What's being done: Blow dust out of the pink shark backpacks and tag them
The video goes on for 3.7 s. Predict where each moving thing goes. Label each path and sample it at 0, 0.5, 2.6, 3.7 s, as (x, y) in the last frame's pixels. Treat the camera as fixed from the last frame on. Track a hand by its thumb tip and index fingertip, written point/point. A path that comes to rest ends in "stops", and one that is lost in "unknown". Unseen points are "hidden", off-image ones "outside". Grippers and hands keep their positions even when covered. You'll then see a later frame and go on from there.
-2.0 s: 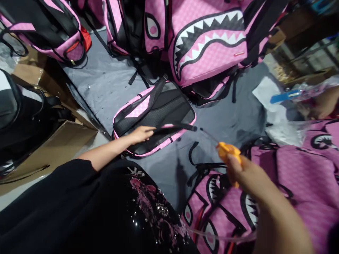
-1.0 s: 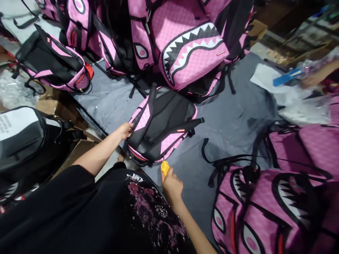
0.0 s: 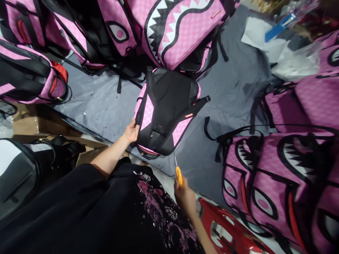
orange air blow gun: (179, 176) (155, 177) (161, 157) (181, 152)
pink shark backpack: (166, 111) (164, 113) (196, 134) (189, 127)
left hand: (135, 117)/(150, 123) (152, 145)/(154, 128) (217, 126)/(197, 122) (220, 123)/(197, 126)
right hand: (175, 181)/(178, 178) (155, 180)/(156, 179) (160, 160)/(162, 157) (189, 146)/(176, 150)

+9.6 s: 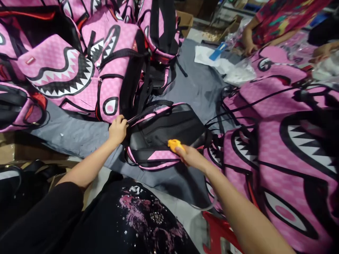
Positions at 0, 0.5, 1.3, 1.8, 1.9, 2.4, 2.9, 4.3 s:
orange air blow gun: (175, 147) (164, 157) (219, 166) (234, 180) (209, 193) (165, 209) (157, 181) (133, 192)
pink shark backpack: (165, 136) (163, 145) (165, 147) (164, 144) (164, 145) (163, 145) (157, 143) (164, 141)
left hand: (128, 125)/(129, 122) (125, 138)/(128, 141) (169, 169)/(171, 151) (154, 156)/(156, 155) (162, 166)/(165, 157) (133, 143)/(134, 145) (140, 140)/(145, 143) (140, 163)/(148, 152)
right hand: (183, 140)/(184, 145) (167, 154)/(173, 162) (214, 167)/(214, 169) (223, 188)/(231, 207) (216, 189)/(215, 198) (165, 219)/(168, 220) (157, 187)/(163, 182) (128, 198)/(131, 198)

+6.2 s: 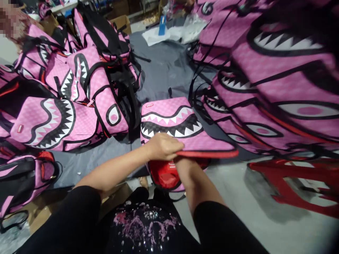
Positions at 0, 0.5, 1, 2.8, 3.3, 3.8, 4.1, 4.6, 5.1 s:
orange air blow gun: hidden hidden (193, 189) (200, 150) (240, 170) (174, 175) (163, 152) (148, 140) (129, 125)
pink shark backpack: (175, 140) (165, 135) (165, 139) hidden (168, 136) (171, 132) (176, 127) (184, 103) (184, 103)
pink shark backpack: (109, 99) (109, 99) (109, 99) (109, 99) (109, 99) (107, 92) (91, 110) (121, 154) (107, 154)
left hand: (180, 148)/(180, 150) (166, 124)/(158, 134) (162, 118)/(158, 127) unknown

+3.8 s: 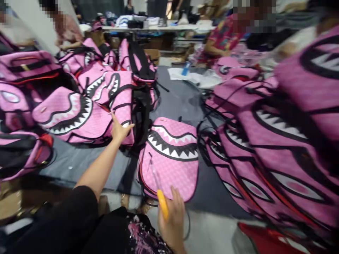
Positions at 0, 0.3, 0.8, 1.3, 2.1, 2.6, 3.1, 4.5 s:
orange air blow gun: (163, 203) (157, 177) (147, 160) (136, 141) (143, 142) (156, 176) (161, 186) (140, 207)
pink shark backpack: (169, 159) (174, 156) (185, 137) stops
pink shark backpack: (130, 109) (114, 119) (125, 164) (116, 159) (109, 158) (123, 156) (118, 156) (121, 151)
left hand: (132, 125)/(112, 114) (106, 126)/(98, 119) (97, 158)/(96, 158) (98, 167)/(95, 159) (119, 179)/(116, 162) (114, 169)/(119, 171) (115, 170)/(113, 160) (95, 157)/(111, 160)
right hand: (163, 203)/(161, 192) (158, 180)/(158, 176) unknown

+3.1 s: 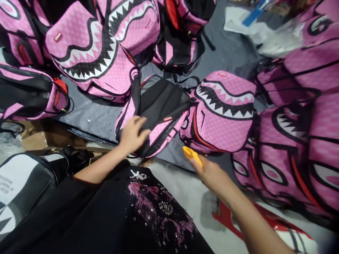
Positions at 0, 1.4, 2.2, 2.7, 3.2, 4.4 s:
orange air blow gun: (192, 156) (158, 166) (145, 171) (148, 169) (160, 180) hidden
pink shark backpack: (155, 118) (153, 114) (152, 114) (160, 105) (146, 110) (151, 124)
left hand: (147, 132)/(144, 121) (121, 114)/(136, 121) (136, 137)/(137, 125) (144, 125)/(150, 118) (134, 156)/(138, 144) (158, 111)/(149, 114)
right hand: (189, 158)/(189, 157) (156, 170)/(160, 168) (142, 174)/(144, 175) (141, 174)/(145, 167) (157, 184)/(157, 182) unknown

